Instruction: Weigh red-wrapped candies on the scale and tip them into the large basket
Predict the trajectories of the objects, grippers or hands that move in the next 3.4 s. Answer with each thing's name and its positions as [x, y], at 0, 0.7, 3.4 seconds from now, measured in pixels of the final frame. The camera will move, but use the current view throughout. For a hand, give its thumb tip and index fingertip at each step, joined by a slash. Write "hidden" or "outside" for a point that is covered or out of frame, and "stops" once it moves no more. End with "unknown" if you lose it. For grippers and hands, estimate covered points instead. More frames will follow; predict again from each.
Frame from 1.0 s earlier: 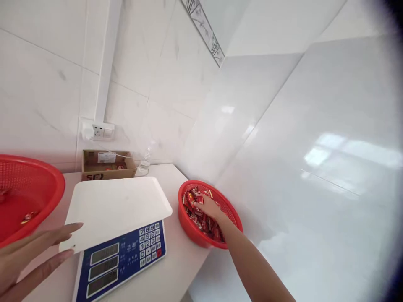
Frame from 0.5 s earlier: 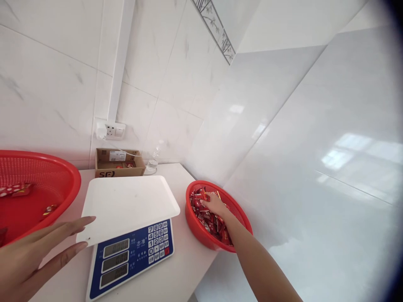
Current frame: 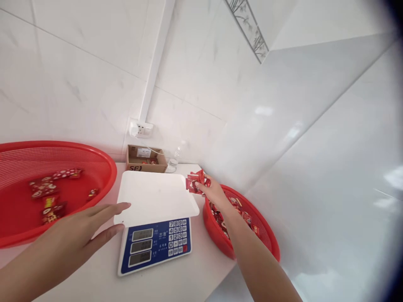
bright red flat candy packet: [196, 182] [173, 190] [167, 204]
right hand: [196, 183]/[196, 176] [176, 187]/[178, 179] [249, 218]/[245, 218]

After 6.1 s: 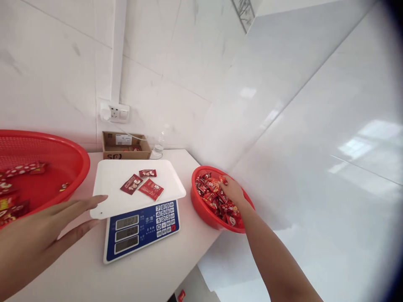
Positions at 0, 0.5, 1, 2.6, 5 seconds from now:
dark red patterned candy packet: hidden [159, 171] [148, 176] stops
right hand: [220, 182]/[220, 178] [157, 160]/[157, 157] [154, 165]/[154, 162] [191, 184]/[186, 176] [213, 195]/[213, 188]

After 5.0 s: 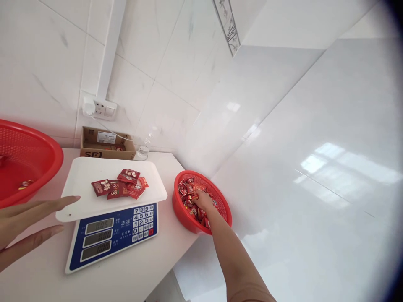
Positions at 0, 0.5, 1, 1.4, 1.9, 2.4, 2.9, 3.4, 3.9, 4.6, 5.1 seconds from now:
red and white candy packet: hidden hidden hidden [188, 183] [173, 182] [137, 182] [117, 180] [104, 176] stops
small orange-red candy: hidden hidden hidden hidden hidden hidden hidden [134, 168] [123, 186] stops
right hand: [194, 200]/[195, 192] [192, 194]/[189, 185] [194, 192]/[191, 190] [195, 188]/[193, 190] [181, 185]/[182, 189] [151, 181]/[152, 187] [132, 175]/[135, 181] [137, 170]/[133, 164] [144, 175]/[141, 168] [156, 188]/[154, 184] [143, 181]/[144, 174]

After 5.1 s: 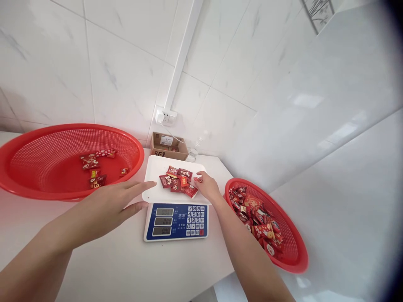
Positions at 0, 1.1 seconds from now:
right hand: [197, 180]/[197, 174] [261, 217]/[260, 213]

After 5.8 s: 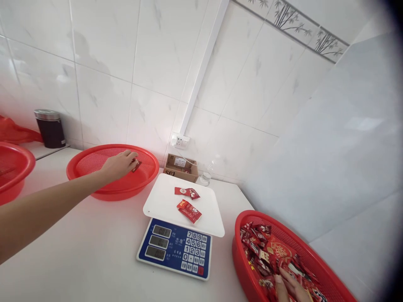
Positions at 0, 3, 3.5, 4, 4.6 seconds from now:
dark red candy with white print: hidden hidden hidden [215, 203] [195, 205]

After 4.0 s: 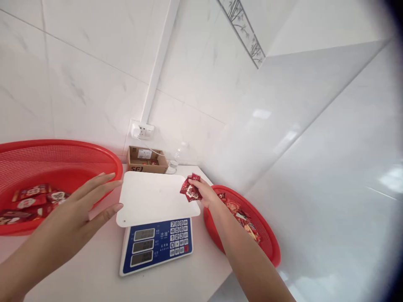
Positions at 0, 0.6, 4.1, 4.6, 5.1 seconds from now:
dark red candy with white print: [191, 190] [172, 199] stops
left hand: [114, 204]/[121, 182] [113, 203]/[118, 179] [123, 214]/[128, 190] [120, 214]/[126, 189] [81, 188]/[72, 161]
right hand: [188, 180]/[188, 177] [172, 177]/[169, 178] [191, 198]/[189, 186] [169, 179]/[169, 173] [221, 222]/[221, 216]

